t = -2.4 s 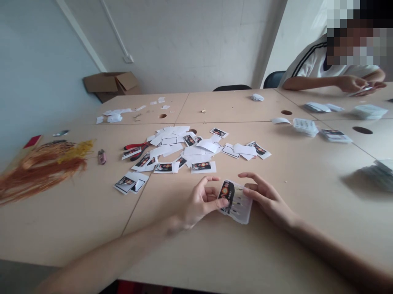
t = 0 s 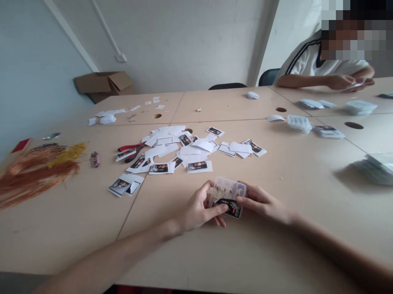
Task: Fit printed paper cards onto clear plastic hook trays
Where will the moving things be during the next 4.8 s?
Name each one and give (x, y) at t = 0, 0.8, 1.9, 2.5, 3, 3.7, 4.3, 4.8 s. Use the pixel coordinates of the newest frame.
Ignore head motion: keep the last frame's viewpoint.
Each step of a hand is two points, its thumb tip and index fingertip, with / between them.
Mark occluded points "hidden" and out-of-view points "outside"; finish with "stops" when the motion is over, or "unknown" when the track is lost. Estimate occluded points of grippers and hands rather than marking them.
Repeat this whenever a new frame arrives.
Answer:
clear plastic hook tray with black printed card: (228, 198) (225, 203) (229, 203) (231, 207) (233, 208) (228, 199) stops
left hand: (229, 207)/(221, 193) (231, 210)/(223, 198) (231, 211)/(225, 199) (231, 211)/(228, 201) (232, 211)/(232, 203) (232, 212)/(227, 195) (234, 216)/(229, 188) (233, 212)/(228, 189)
right hand: (237, 199)/(227, 196) (233, 205)/(227, 207) (236, 205)/(229, 206) (237, 207)/(232, 212) (241, 209)/(237, 212) (234, 208)/(228, 212) (239, 212)/(227, 207) (228, 208)/(231, 202)

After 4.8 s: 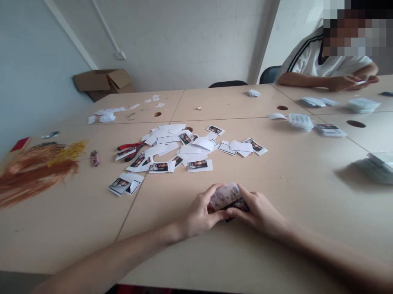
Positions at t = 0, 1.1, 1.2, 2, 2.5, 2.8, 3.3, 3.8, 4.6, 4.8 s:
clear plastic hook tray with black printed card: (229, 202) (231, 203) (232, 202) (228, 201) (231, 196) (226, 204) (222, 198) (221, 207) (223, 203) (224, 201)
left hand: (234, 212)/(229, 188) (232, 211)/(233, 191) (232, 210)/(233, 190) (235, 224)/(225, 190) (235, 218)/(224, 184) (236, 224)/(223, 183) (231, 211)/(216, 191) (231, 211)/(224, 196) (225, 195)/(223, 192) (221, 192)/(222, 191)
right hand: (229, 207)/(232, 201) (240, 199)/(234, 206) (240, 200)/(230, 202) (232, 212)/(229, 203) (238, 191)/(239, 195) (231, 198)/(235, 203) (232, 213)/(228, 203) (233, 217)/(230, 210) (236, 208)/(231, 212) (236, 198)/(231, 208)

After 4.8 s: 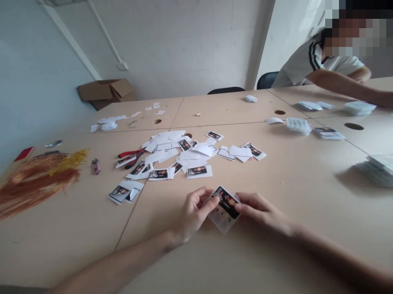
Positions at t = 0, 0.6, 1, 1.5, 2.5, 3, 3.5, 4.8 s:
clear plastic hook tray with black printed card: (223, 209) (230, 211) (230, 210) (232, 213) (234, 214) (233, 214) (234, 212) (228, 227)
left hand: (220, 200)/(221, 198) (226, 211)/(221, 201) (229, 213)/(230, 196) (231, 219)/(224, 206) (231, 219)/(219, 213) (230, 216)/(219, 212) (226, 209)/(218, 210) (228, 213)/(220, 223)
right hand: (235, 206)/(231, 216) (237, 203)/(231, 207) (232, 212)/(235, 208) (233, 212)/(236, 210) (236, 200)/(230, 208) (238, 197)/(232, 209) (237, 197)/(230, 205) (234, 233)/(220, 197)

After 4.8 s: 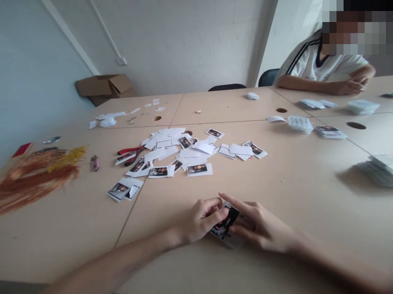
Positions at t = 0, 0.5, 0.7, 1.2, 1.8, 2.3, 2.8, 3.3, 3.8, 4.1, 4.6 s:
clear plastic hook tray with black printed card: (230, 225) (232, 227) (231, 227) (232, 216) (234, 203) (235, 203) (233, 205) (232, 208) stops
left hand: (229, 210)/(222, 220) (229, 215)/(219, 224) (229, 214)/(219, 224) (229, 207)/(230, 215) (233, 219)/(232, 199) (232, 219)/(232, 200) (232, 219)/(231, 202) (233, 225)/(229, 204) (234, 225)/(229, 205) (233, 223)/(228, 206) (231, 215)/(229, 205)
right hand: (235, 230)/(221, 194) (233, 236)/(222, 200) (233, 236)/(222, 200) (235, 220)/(224, 197) (236, 201)/(232, 191) (236, 203)/(232, 194) (236, 204)/(232, 195) (235, 208)/(232, 198) (235, 209)/(235, 207) (236, 208)/(235, 208) (236, 206)/(234, 205)

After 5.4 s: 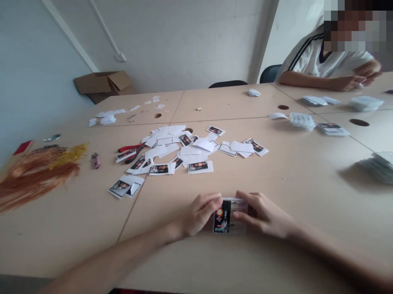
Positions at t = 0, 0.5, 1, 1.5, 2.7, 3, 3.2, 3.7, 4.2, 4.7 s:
clear plastic hook tray with black printed card: (230, 216) (231, 217) (232, 220) (232, 213) (236, 201) (233, 203) (228, 208) (228, 225) (236, 211) (234, 213)
left hand: (222, 199)/(218, 213) (227, 202)/(214, 215) (233, 217)/(218, 220) (235, 222)/(222, 210) (232, 215)/(233, 196) (227, 201)/(229, 197) (223, 195)/(224, 202) (225, 198)/(214, 216) (230, 215)/(228, 227) (228, 209)/(219, 223)
right hand: (235, 215)/(242, 212) (236, 219)/(244, 218) (236, 227)/(245, 228) (234, 212)/(241, 215) (242, 188)/(242, 204) (240, 191)/(238, 204) (236, 208)/(239, 212) (236, 232)/(237, 224) (239, 194)/(228, 194) (236, 228)/(224, 186)

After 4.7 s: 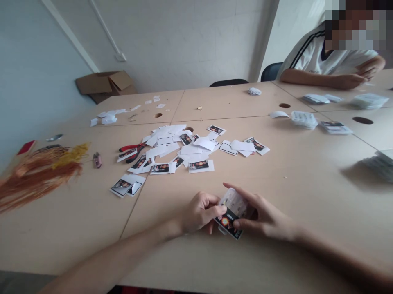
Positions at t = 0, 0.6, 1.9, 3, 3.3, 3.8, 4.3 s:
clear plastic hook tray with black printed card: (233, 212) (235, 193) (227, 192) (229, 187) (235, 197) (357, 165) hidden
left hand: (227, 208)/(219, 223) (234, 216)/(224, 225) (230, 206)/(233, 207) (229, 203)/(230, 190) (237, 220)/(235, 196) (212, 188)/(210, 176) (176, 163)/(172, 152)
right hand: (236, 227)/(224, 185) (241, 187)/(233, 178) (240, 201)/(229, 179) (238, 194)/(235, 166) (240, 205)/(229, 179) (342, 177)/(361, 149) unknown

